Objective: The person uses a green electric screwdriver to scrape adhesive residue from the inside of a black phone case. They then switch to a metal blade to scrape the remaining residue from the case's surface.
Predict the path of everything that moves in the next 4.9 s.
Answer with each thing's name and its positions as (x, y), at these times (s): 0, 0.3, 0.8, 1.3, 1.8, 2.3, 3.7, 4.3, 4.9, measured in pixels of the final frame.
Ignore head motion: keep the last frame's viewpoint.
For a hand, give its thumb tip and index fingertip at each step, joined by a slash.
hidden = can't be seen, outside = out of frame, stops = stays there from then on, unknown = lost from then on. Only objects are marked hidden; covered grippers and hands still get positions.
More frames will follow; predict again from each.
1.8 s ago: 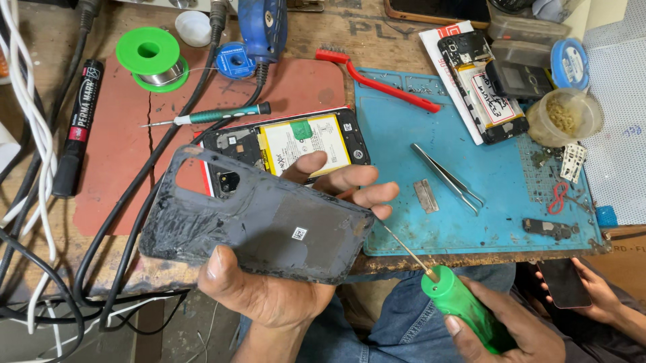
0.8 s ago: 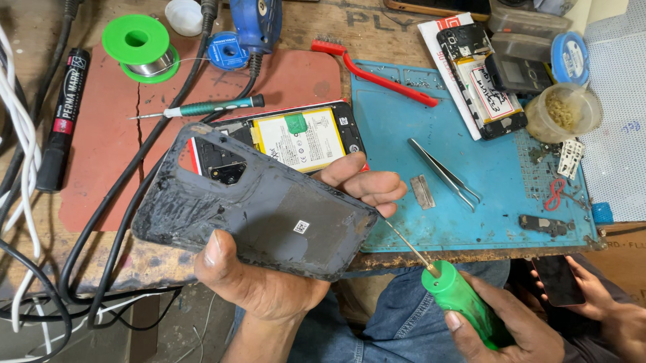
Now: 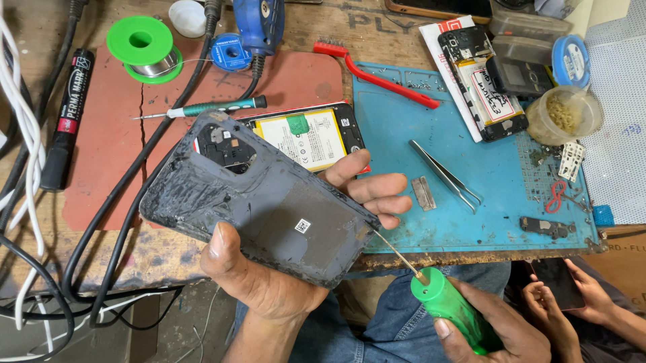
black phone back cover: (257, 202) (261, 202) (261, 200) (268, 199) (267, 196) (270, 188) (264, 190) (290, 186) (273, 187)
left hand: (215, 234)/(359, 157) (216, 227)/(362, 156) (214, 220)/(363, 155) (219, 210)/(364, 156) (212, 211)/(361, 157) (216, 211)/(360, 157) (222, 213)/(365, 160) (253, 195)/(386, 177) (223, 202)/(364, 170)

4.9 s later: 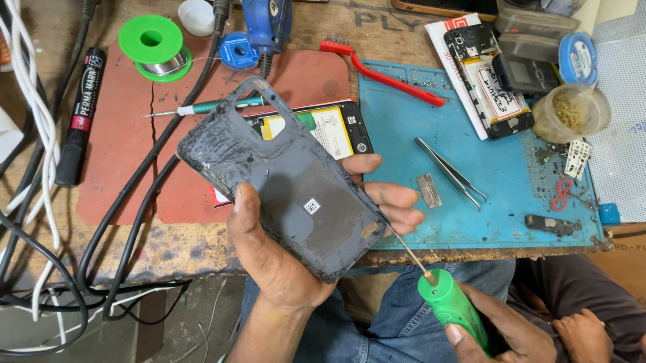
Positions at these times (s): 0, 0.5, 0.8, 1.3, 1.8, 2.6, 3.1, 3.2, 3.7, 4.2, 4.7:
black phone back cover: (282, 179) (280, 181) (281, 179) (280, 182) (277, 181) (285, 179) (298, 186) (298, 186) (304, 182) stops
green electric screwdriver: (451, 309) (449, 314) (449, 315) (450, 315) (450, 313) (447, 305) (440, 294) (440, 293) (436, 281) (438, 277) (434, 273)
left hand: (234, 194)/(371, 163) (230, 196)/(369, 163) (233, 194)/(373, 165) (235, 199)/(372, 162) (229, 196)/(369, 162) (238, 189)/(380, 163) (252, 192)/(373, 188) (253, 192)/(371, 192) (261, 185)/(369, 192) (267, 196)/(384, 186) (267, 202)/(378, 173)
right hand: (455, 322)/(461, 283) (453, 322)/(462, 289) (454, 326)/(460, 290) (454, 324)/(460, 291) (453, 322)/(463, 289) (452, 317)/(460, 278) (448, 317)/(449, 270) (442, 322)/(442, 271) (438, 301)/(449, 264) (439, 298)/(454, 258) (435, 293)/(450, 256)

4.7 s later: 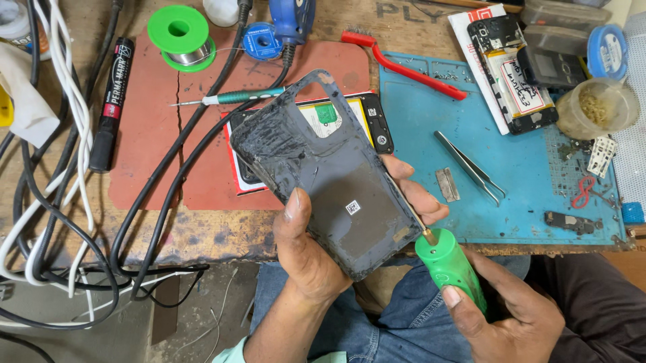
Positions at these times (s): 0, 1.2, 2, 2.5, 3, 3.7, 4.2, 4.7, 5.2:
black phone back cover: (326, 175) (318, 177) (315, 177) (321, 179) (327, 182) (299, 170) (314, 165) (311, 164) (308, 162)
green electric screwdriver: (450, 269) (457, 286) (453, 286) (453, 282) (451, 277) (455, 299) (437, 310) (433, 312) (424, 315)
left hand: (288, 192)/(398, 166) (282, 191)/(391, 175) (280, 191)/(389, 172) (291, 198)/(397, 170) (291, 197)/(402, 169) (214, 196)/(373, 134) (228, 183)/(390, 145) (229, 184)/(388, 140) (227, 182)/(384, 143)
right hand: (451, 289)/(467, 253) (459, 309)/(467, 269) (458, 302)/(470, 269) (455, 300)/(469, 263) (448, 295)/(467, 256) (460, 307)/(457, 279) (429, 315)/(433, 284) (433, 322)/(434, 289) (418, 326)/(421, 291)

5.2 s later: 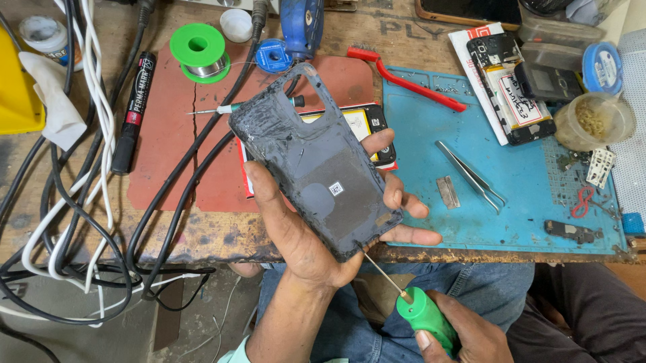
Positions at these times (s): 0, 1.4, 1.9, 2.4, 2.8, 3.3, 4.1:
black phone back cover: (315, 163) (444, 231) (423, 222) (423, 222) (423, 222) (423, 222) (394, 237)
green electric screwdriver: (427, 319) (492, 329) (453, 332) (373, 358) (419, 337) (486, 307) (509, 306)
left hand: (241, 178)/(385, 145) (411, 230)/(423, 210) (412, 272)/(410, 247) (357, 295)/(375, 302) (117, 333)/(173, 333) (270, 307)/(260, 317) (375, 277)/(421, 224)
right hand: (420, 330)/(424, 295) (520, 335)/(470, 298) (467, 356)/(430, 312) (446, 353)/(419, 322) (457, 349)/(433, 323) (462, 294)/(478, 277) (456, 300)/(490, 278)

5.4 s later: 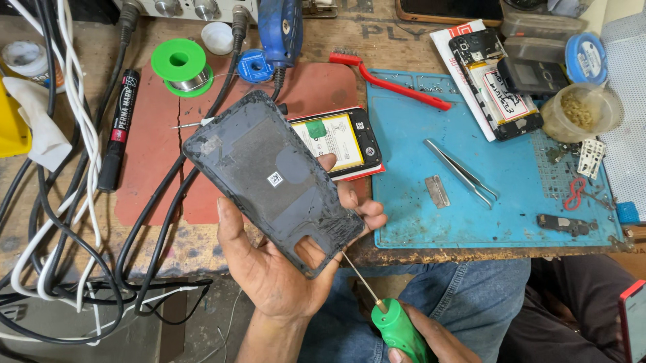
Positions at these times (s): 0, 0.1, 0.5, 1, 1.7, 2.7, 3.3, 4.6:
black phone back cover: (274, 182) (273, 181) (270, 182) (265, 186) (272, 185) (260, 185) (257, 189) (266, 187)
green electric screwdriver: (400, 331) (399, 329) (396, 329) (394, 328) (390, 341) (398, 347) (407, 343) (407, 328)
left hand: (216, 206)/(327, 160) (215, 206)/(326, 159) (211, 209)/(322, 160) (206, 215)/(317, 161) (210, 211)/(324, 164) (198, 224)/(299, 162) (193, 227)/(313, 164) (202, 213)/(318, 171)
right hand: (392, 342)/(401, 302) (393, 338)/(404, 300) (388, 342)/(400, 302) (386, 341)/(395, 300) (392, 355)/(392, 313) (411, 358)/(397, 323) (410, 361)/(396, 325) (400, 343)/(408, 302)

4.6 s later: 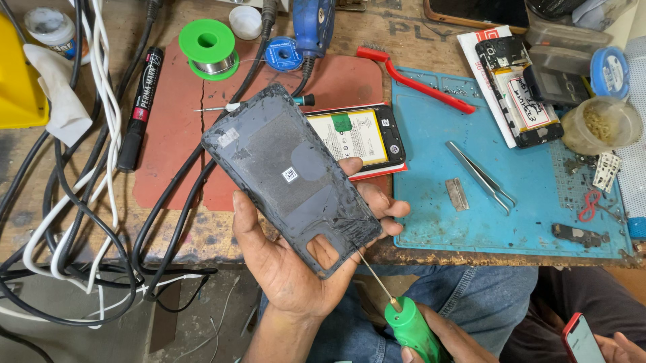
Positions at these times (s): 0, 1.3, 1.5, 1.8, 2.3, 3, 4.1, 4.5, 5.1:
black phone back cover: (291, 178) (294, 177) (298, 181) (294, 182) (285, 187) (284, 185) (290, 184) (291, 182) (303, 184)
green electric screwdriver: (413, 329) (614, 358) (568, 329) (428, 327) (407, 329) (410, 325) (421, 322) (423, 320) (433, 316)
left hand: (231, 200)/(352, 165) (230, 201)/(350, 165) (237, 202)/(355, 166) (233, 203)/(354, 161) (217, 210)/(341, 163) (222, 210)/(341, 163) (226, 207)/(348, 164) (230, 206)/(349, 166) (239, 201)/(361, 167)
right hand: (406, 343)/(415, 304) (550, 333)/(557, 286) (523, 346)/(521, 294) (423, 343)/(436, 303) (401, 342)/(408, 301) (403, 331)/(416, 299) (411, 328)/(423, 295) (414, 326)/(428, 294) (418, 318)/(429, 283)

